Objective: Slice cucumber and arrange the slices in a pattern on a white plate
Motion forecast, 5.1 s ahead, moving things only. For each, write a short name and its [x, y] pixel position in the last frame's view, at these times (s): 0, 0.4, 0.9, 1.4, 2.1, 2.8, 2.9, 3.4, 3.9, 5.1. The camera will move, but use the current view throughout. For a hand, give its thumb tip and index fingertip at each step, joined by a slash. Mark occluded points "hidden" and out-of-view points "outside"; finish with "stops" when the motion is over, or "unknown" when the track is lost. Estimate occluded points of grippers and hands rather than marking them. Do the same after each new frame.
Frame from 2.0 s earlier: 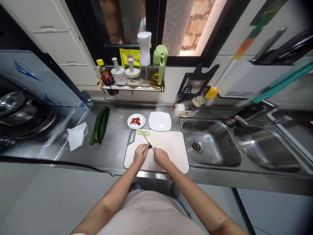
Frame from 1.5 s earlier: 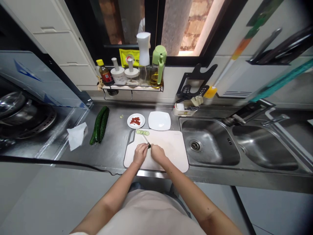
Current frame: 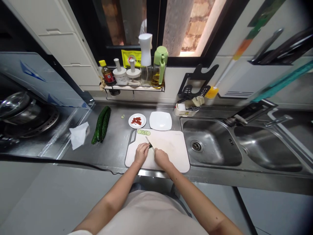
kitchen knife with black handle: [153, 148] [156, 152] [151, 146] [154, 150] [158, 155] [162, 160] [163, 159] [158, 151] [167, 149] [174, 154]

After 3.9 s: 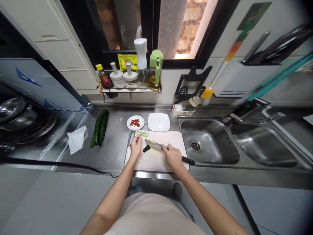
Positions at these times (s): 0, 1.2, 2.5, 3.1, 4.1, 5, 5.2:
kitchen knife with black handle: [166, 150] [173, 155] [171, 153] [171, 153] [167, 151] [161, 154] [157, 152]
round cucumber slice: [153, 142] [148, 141] [149, 135] stops
right hand: [167, 152]/[163, 146] [175, 156]/[169, 150] [173, 156]/[168, 149] [173, 155]/[168, 149] [170, 153]/[167, 148] [162, 154]/[161, 155] [160, 154]/[159, 154]

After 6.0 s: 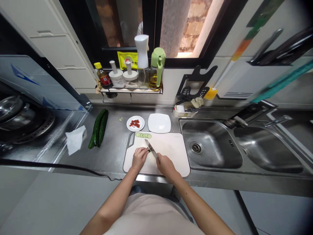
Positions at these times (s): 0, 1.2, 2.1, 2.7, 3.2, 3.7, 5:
kitchen knife with black handle: [155, 154] [157, 158] [151, 150] [154, 156] [151, 152] [150, 150] [153, 154]
right hand: [158, 158]/[157, 158] [161, 163]/[159, 162] [155, 156]/[153, 155] [159, 161]/[157, 161] [155, 157]/[153, 156] [154, 155]/[152, 154] [158, 161]/[155, 159]

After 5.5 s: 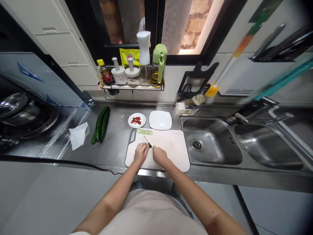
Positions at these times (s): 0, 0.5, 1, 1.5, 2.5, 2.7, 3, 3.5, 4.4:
kitchen knife with black handle: [151, 146] [156, 154] [153, 149] [151, 146] [159, 157] [160, 158] [164, 160] [171, 156] [171, 157]
left hand: [148, 147]/[150, 146] [148, 147]/[150, 146] [148, 147]/[150, 146] [148, 147]/[150, 146] [148, 147]/[150, 145] [148, 147]/[150, 145] [148, 147]/[149, 145] [146, 146]/[147, 144] [160, 149]/[159, 149]
right hand: [156, 152]/[153, 150] [162, 160]/[158, 158] [158, 155]/[155, 153] [156, 152]/[153, 150] [165, 164]/[161, 161] [165, 165]/[162, 162] [168, 164]/[166, 163] [173, 158]/[168, 151] [169, 157]/[165, 152]

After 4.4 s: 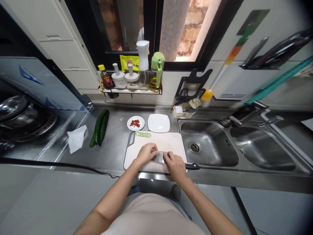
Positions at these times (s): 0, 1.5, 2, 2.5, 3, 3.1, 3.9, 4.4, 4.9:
kitchen knife with black handle: [169, 159] [173, 158] [167, 154] [162, 154] [158, 155] [158, 155] [154, 154] [155, 157] [156, 158]
thin cucumber sliver: [157, 153] [121, 119] stops
left hand: [158, 151]/[157, 151] [119, 120]/[118, 121] [128, 133]/[127, 132] [143, 149]/[144, 147] [147, 151]/[149, 149] stops
right hand: [167, 159]/[163, 154] [172, 160]/[170, 155] [169, 156]/[167, 155] [163, 156]/[163, 158] [159, 157]/[160, 158] [159, 157]/[159, 158] [158, 159]/[157, 160] [160, 162]/[158, 162] [162, 164]/[159, 163]

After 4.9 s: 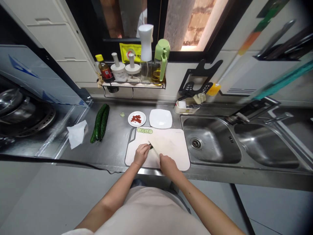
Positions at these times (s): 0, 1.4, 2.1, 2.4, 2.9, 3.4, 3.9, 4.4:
kitchen knife with black handle: [158, 155] [153, 147] [156, 153] [155, 150] [152, 147] [153, 149] [155, 152] [151, 145]
right hand: [164, 161]/[161, 160] [157, 153]/[155, 152] [161, 159]/[159, 158] [160, 156]/[157, 155] [157, 152]/[154, 151] [159, 155]/[156, 154] [160, 157]/[158, 156] [155, 150]/[153, 149]

